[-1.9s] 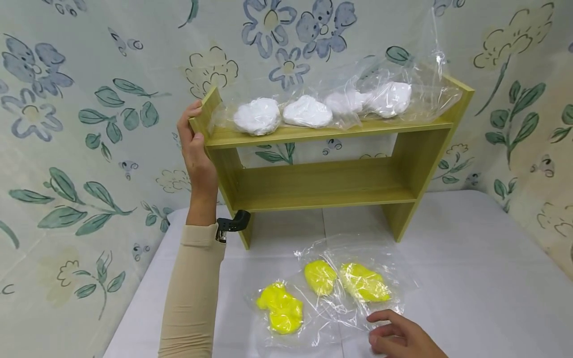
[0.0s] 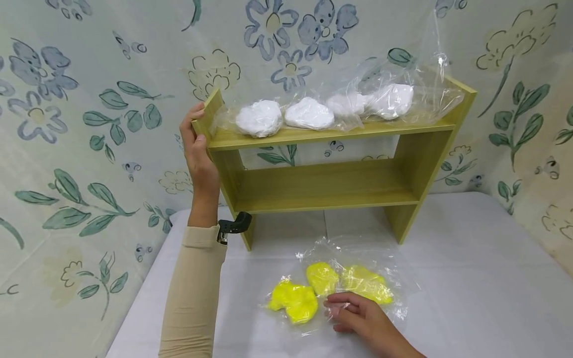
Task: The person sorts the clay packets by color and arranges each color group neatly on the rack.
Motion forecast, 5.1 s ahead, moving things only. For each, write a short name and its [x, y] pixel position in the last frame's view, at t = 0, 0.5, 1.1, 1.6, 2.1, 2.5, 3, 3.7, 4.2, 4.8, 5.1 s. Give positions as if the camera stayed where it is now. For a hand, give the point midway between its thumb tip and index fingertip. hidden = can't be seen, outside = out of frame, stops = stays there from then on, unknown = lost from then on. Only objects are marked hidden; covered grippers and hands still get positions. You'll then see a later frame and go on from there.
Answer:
irregular yellow clay packet: [295, 301] [302, 292] [296, 295] [293, 293] [293, 297] [301, 300] [320, 298] [340, 275] [354, 254] [357, 230] [360, 211]
right hand: [336, 307] [340, 281] [322, 296] [315, 301] [315, 306] [324, 305] [343, 297] [365, 275] [380, 255] [385, 232] [390, 213]

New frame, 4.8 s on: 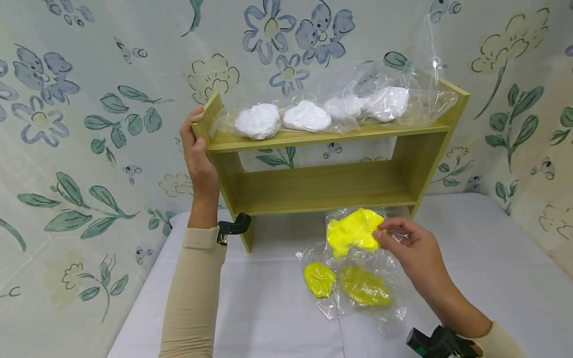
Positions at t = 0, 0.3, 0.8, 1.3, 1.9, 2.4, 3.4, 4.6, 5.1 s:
irregular yellow clay packet: [355, 231] [357, 212] [359, 189] [354, 169] [354, 159] [356, 181] [353, 183] [351, 187] [351, 187]
right hand: [382, 232] [387, 213] [385, 187] [381, 164] [382, 155] [380, 173] [375, 177] [402, 241] [383, 302]

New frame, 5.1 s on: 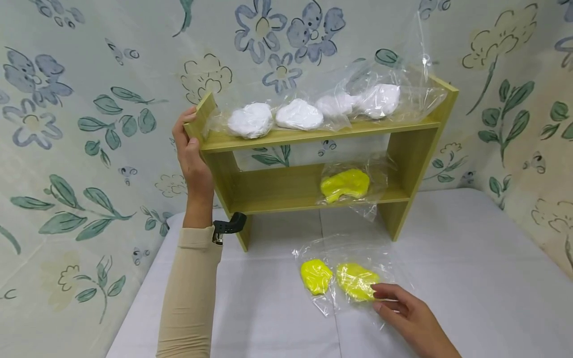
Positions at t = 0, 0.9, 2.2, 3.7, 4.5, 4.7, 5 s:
small round yellow clay packet: [316, 276] [316, 276] [329, 299] [348, 276] [347, 232] [334, 213] [314, 196]
right hand: [378, 298] [343, 307] [355, 307] [371, 268] [384, 222] [366, 203] [335, 181]

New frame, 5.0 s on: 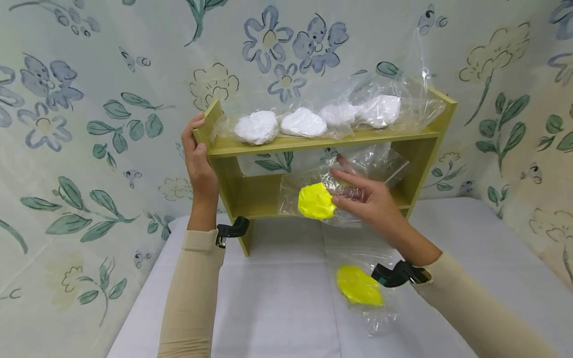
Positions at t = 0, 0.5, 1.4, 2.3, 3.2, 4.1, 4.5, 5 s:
small round yellow clay packet: [317, 201] [300, 188] [308, 192] stops
right hand: [338, 186] [312, 168] [329, 169] [358, 182] [393, 237] [410, 274] [409, 288] [405, 283]

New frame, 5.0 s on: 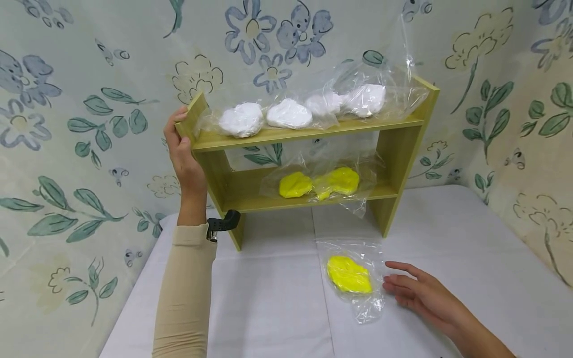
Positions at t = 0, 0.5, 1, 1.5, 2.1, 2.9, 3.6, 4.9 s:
oval yellow clay packet: [349, 274] [340, 273] [333, 271] [332, 272] [325, 282] [310, 265] [286, 206] [258, 183]
right hand: [394, 271] [377, 270] [354, 267] [351, 275] [343, 277] [333, 261] [309, 203] [272, 178]

